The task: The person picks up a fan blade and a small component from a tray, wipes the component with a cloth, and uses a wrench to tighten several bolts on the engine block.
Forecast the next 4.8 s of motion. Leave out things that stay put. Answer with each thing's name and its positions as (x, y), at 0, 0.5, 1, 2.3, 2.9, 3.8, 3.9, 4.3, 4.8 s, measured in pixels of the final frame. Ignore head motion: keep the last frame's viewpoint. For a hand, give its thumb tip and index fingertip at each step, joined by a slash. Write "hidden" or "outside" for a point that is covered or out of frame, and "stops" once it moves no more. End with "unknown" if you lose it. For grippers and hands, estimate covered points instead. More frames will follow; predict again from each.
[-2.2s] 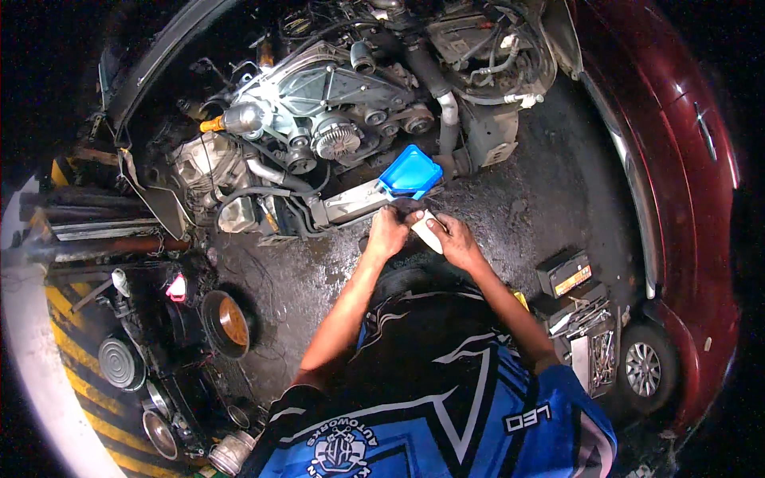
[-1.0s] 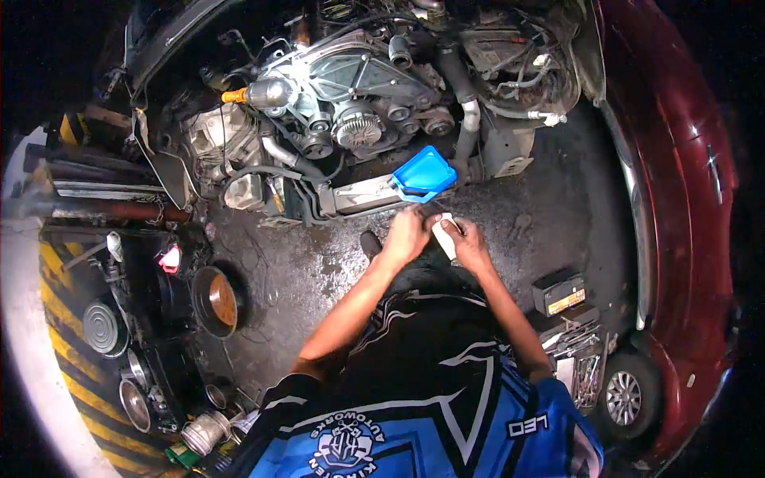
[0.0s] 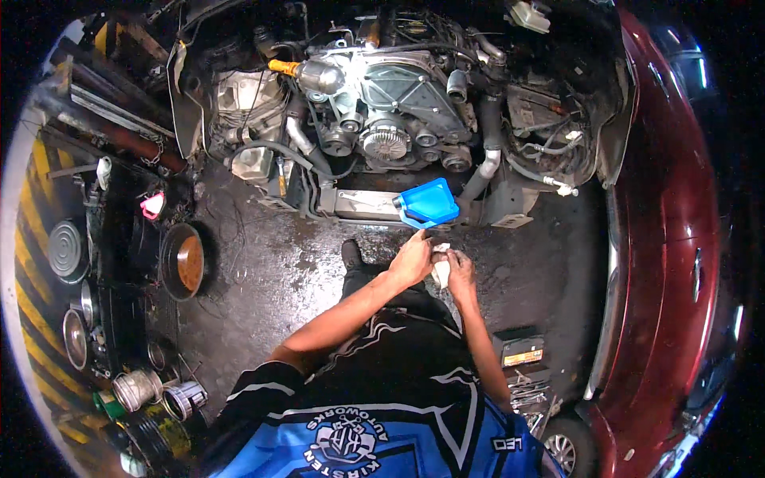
roll of masking tape: (441, 268) (430, 254) (369, 224) (442, 253) (536, 107) (530, 108) stops
blue plastic tray: (428, 203) (428, 203) (428, 203) (428, 203) (428, 203) (422, 214) (414, 214) (422, 254) (450, 298)
left hand: (444, 252)/(440, 242) (429, 241)/(431, 235) (371, 213)/(370, 202) (274, 182)/(274, 210) (314, 196)/(324, 203) (355, 238)/(349, 237) (322, 258)/(316, 259) (292, 253)/(288, 256) (291, 261)/(286, 261)
right hand: (449, 250)/(445, 253) (431, 246)/(440, 241) (370, 220)/(380, 216) (454, 248)/(451, 249) (532, 114)/(539, 112) (423, 220)/(422, 231) (412, 217)/(413, 227) (413, 261)/(410, 265) (444, 308)/(438, 309)

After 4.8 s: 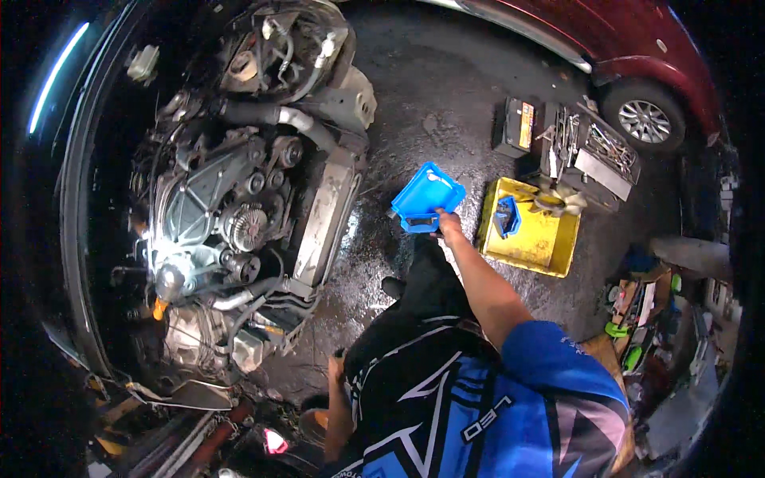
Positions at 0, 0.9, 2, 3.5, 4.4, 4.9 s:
blue plastic tray: (428, 197) (332, 138) (341, 170) (327, 179) stops
slim steel wrench: (310, 247) (310, 247) (310, 247) (310, 247) (295, 259) (298, 246)
left hand: (344, 345)/(345, 347) (366, 347)/(364, 350) (418, 370)/(423, 370) (300, 322)/(306, 323) (321, 319)/(327, 320) (290, 264)/(281, 259)
right hand: (437, 207)/(437, 212) (343, 138)/(358, 148) (343, 166)/(354, 147) (336, 240)/(337, 234) (290, 250)/(303, 253) (302, 246)/(301, 246)

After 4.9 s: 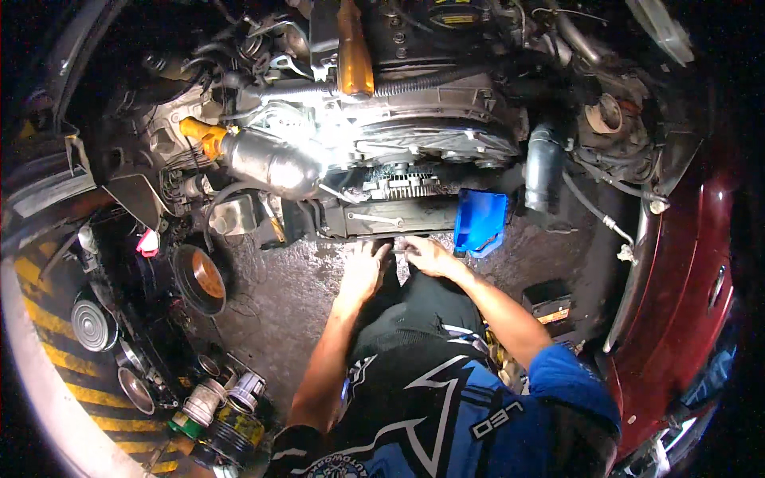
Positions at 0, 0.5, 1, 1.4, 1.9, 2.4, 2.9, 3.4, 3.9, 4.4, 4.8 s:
slim steel wrench: (403, 243) (388, 218) (415, 169) (418, 164) (422, 171) (418, 181) (411, 185) (424, 171) (427, 185) (410, 174) (412, 168)
large steel combination wrench: (374, 219) (374, 219) (374, 219) (374, 219) (374, 219) (374, 219) (374, 219) (397, 234) (431, 257) (436, 201) (442, 183)
left hand: (385, 258)/(384, 241) (377, 248)/(374, 235) (334, 237)/(335, 231) (319, 217)/(323, 212) (367, 205)/(372, 192) (412, 170)/(412, 174) (398, 159)/(392, 162) (417, 175)/(406, 174) (427, 184)/(406, 175) (417, 174)/(392, 170) (415, 172)/(390, 174)
right hand: (408, 253)/(404, 245) (394, 238)/(386, 235) (435, 183)/(432, 176) (425, 167)/(429, 167) (429, 173)/(430, 161) (425, 178)/(420, 164) (418, 218)/(416, 207) (404, 217)/(408, 210) (439, 274)/(444, 273) (461, 225)/(475, 229) (473, 204)/(481, 224)

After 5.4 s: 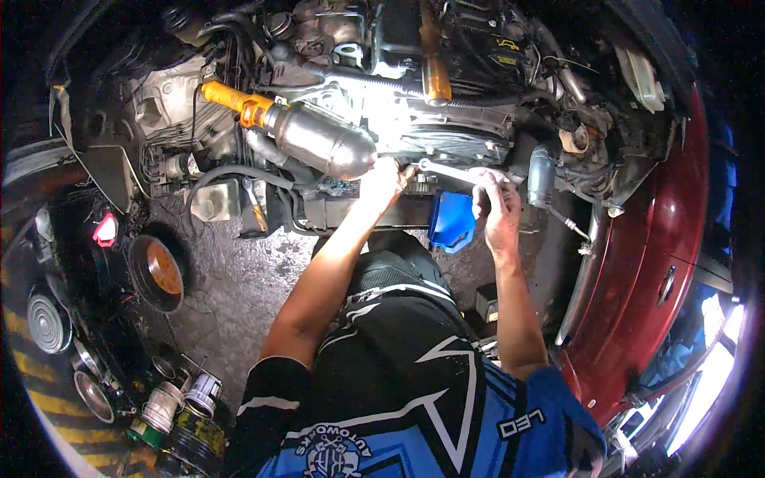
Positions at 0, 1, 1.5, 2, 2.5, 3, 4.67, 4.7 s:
large steel combination wrench: (454, 173) (469, 154) (464, 151) (466, 136) (452, 156) (446, 156) (463, 232) (462, 233)
left hand: (417, 172)/(392, 171) (366, 161)/(363, 128) (363, 158)/(363, 133) (419, 197)/(405, 185) (456, 171)/(448, 172) (450, 175)/(445, 176) (346, 180)/(350, 165) (343, 179)/(348, 161)
right hand: (488, 177)/(475, 175) (509, 158)/(492, 170) (499, 155)/(501, 184) (512, 152)/(492, 179) (502, 154)/(504, 185) (483, 166)/(482, 184) (507, 249)/(491, 272) (506, 248)/(490, 272)

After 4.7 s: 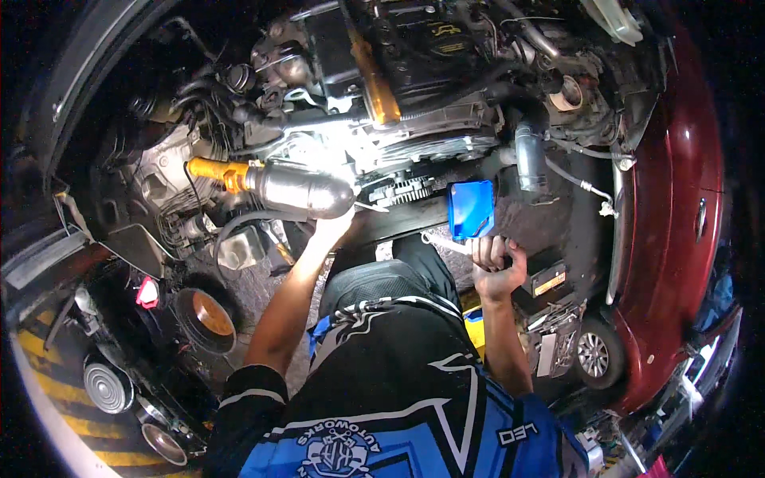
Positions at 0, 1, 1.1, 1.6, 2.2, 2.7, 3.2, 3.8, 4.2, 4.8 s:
large steel combination wrench: (451, 245) (450, 252) (450, 252) (470, 248) (465, 241) (398, 257) (273, 274) (289, 273) (276, 283) (325, 233)
left hand: (350, 202)/(350, 183) (371, 196)/(368, 188) (361, 191)/(364, 193) (367, 195)/(361, 197) (360, 200)/(343, 189) (387, 272)/(385, 262) (270, 284)/(259, 277) (285, 282)/(275, 276) (273, 294)/(264, 290) (335, 242)/(341, 220)
right hand: (513, 240)/(502, 266) (505, 240)/(499, 267) (505, 238)/(499, 265) (518, 234)/(513, 259) (496, 219)/(499, 239) (427, 217)/(416, 228) (395, 199)/(390, 200) (343, 199)/(364, 190) (345, 187)/(357, 180) (337, 197)/(372, 186)

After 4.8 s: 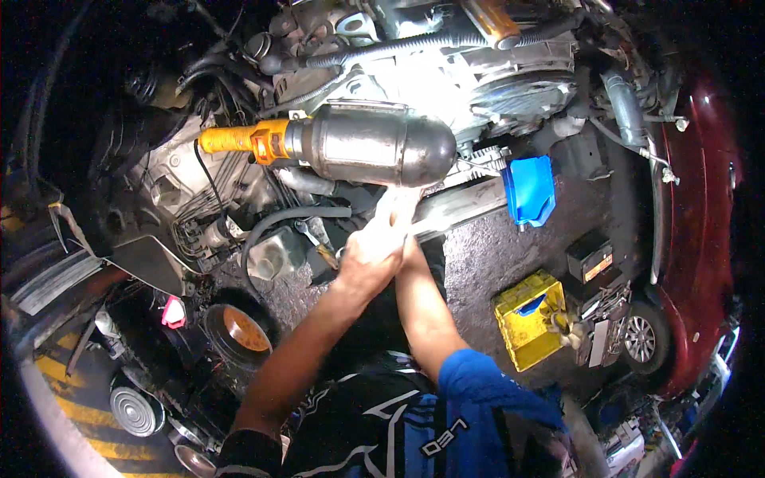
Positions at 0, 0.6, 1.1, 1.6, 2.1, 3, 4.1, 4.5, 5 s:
large steel combination wrench: (390, 221) hidden hidden (376, 211) (355, 228) (386, 197) (380, 194) (376, 203) hidden
left hand: (403, 231)/(411, 202) (422, 187)/(425, 169) (409, 189)/(421, 167) (369, 227)/(362, 212) (363, 248)/(368, 237) (368, 226)/(368, 196) (374, 203)/(359, 200) (376, 205)/(360, 207) (375, 203)/(353, 216)
right hand: (389, 182)/(428, 168) (390, 203)/(397, 194) (413, 174)/(431, 165) (407, 168)/(425, 162) (411, 170)/(430, 161) (412, 172)/(441, 159) (403, 177)/(427, 165) (392, 179)/(443, 162) (404, 178)/(424, 167)

